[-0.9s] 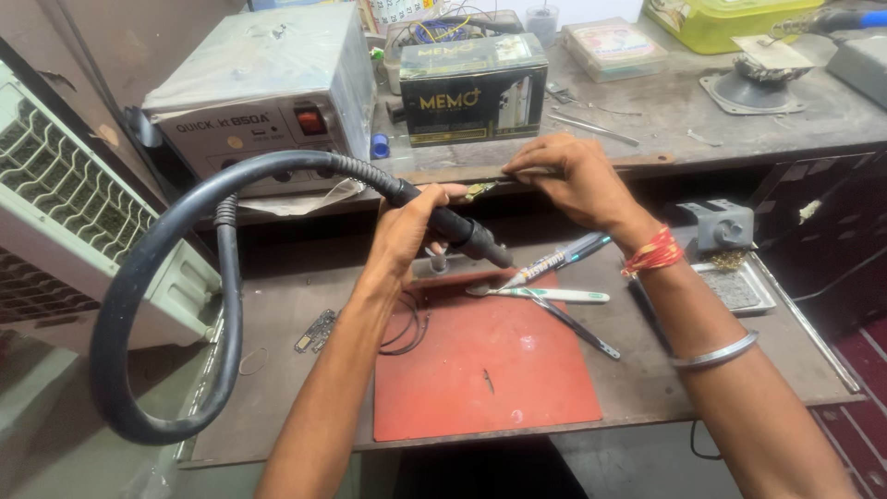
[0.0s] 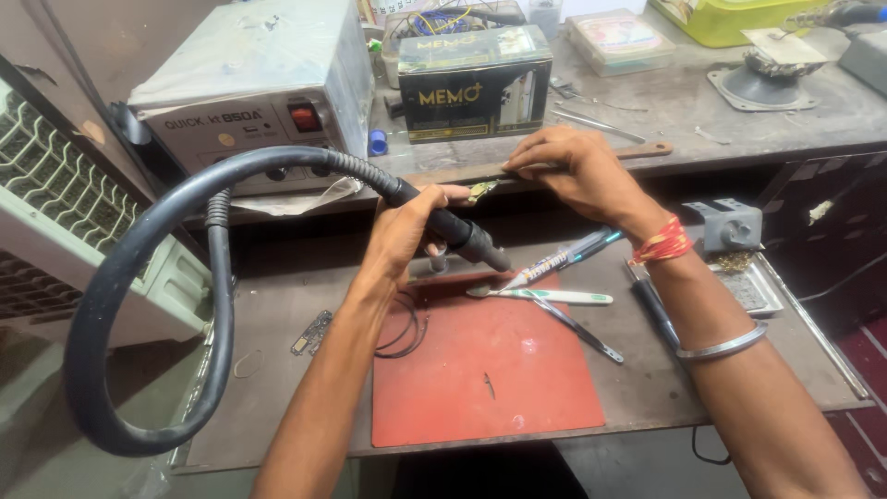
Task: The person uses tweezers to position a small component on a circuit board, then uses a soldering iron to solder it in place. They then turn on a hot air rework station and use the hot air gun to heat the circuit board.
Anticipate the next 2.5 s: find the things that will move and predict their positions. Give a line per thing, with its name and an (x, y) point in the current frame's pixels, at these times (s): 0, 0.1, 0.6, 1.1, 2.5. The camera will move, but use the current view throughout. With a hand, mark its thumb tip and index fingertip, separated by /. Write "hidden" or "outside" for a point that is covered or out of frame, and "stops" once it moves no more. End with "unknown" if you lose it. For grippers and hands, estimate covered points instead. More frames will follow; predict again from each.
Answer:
black hot air gun with hose: (446, 223) (446, 222) (445, 222) (441, 223) (436, 154)
left hand: (440, 193)/(465, 195) (439, 192)/(464, 194) (436, 191)/(463, 195) (431, 193)/(457, 187) (367, 150)/(344, 107)
right hand: (526, 175)/(510, 166) (526, 176)/(508, 167) (525, 178)/(507, 169) (524, 178)/(508, 167) (449, 192)/(454, 155)

